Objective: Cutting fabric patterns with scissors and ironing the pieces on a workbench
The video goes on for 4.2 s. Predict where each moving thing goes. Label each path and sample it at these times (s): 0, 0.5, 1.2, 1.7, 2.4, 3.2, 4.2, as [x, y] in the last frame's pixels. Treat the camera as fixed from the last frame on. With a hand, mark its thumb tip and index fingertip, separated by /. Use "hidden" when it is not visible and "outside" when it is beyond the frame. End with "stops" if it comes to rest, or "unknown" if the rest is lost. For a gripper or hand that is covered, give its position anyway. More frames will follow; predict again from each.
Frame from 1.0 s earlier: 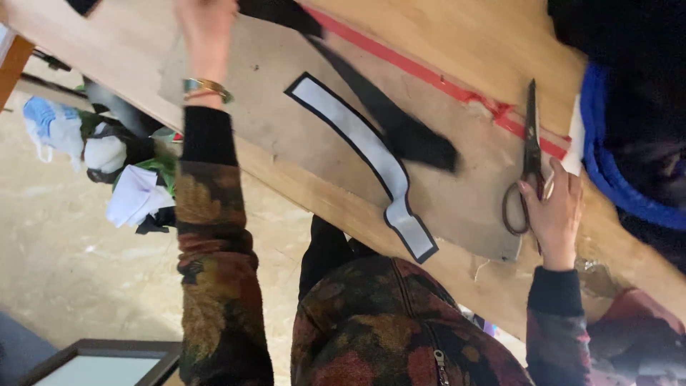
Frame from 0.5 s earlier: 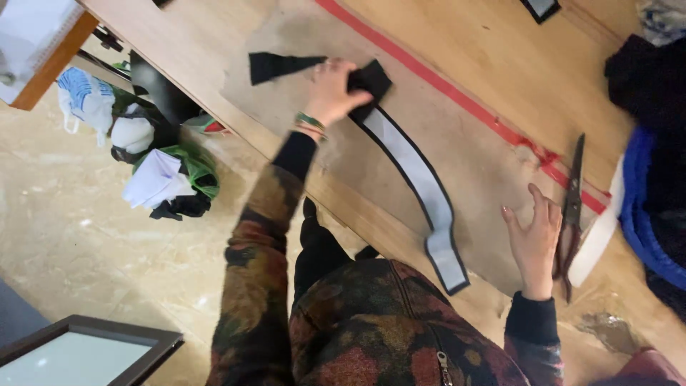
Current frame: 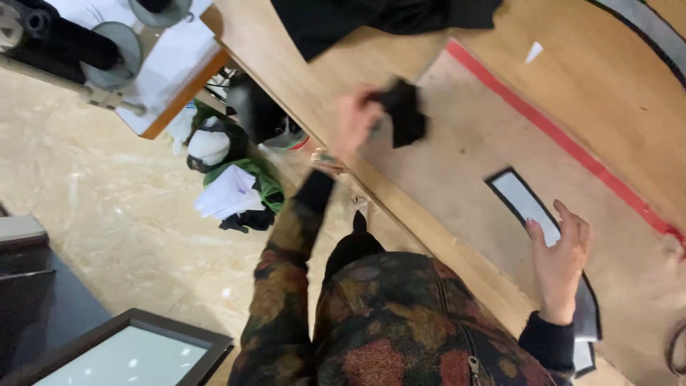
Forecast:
black fabric scrap: [403, 112] [242, 96] hidden hidden hidden hidden hidden
curved grey collar piece with black edge: [568, 263] [558, 262] [555, 265] [540, 267] [665, 16] outside outside
brown mat with red stripe: [520, 204] [520, 204] [520, 204] [520, 204] [520, 204] [563, 199] [568, 191]
left hand: [377, 110]/[379, 95] [222, 84]/[220, 80] [483, 179]/[491, 163] [530, 227]/[544, 214] outside [507, 55]/[507, 31] outside
right hand: [533, 225]/[557, 206] [501, 205]/[524, 186] [559, 305]/[579, 307] [586, 320]/[583, 319] outside [685, 234]/outside unknown

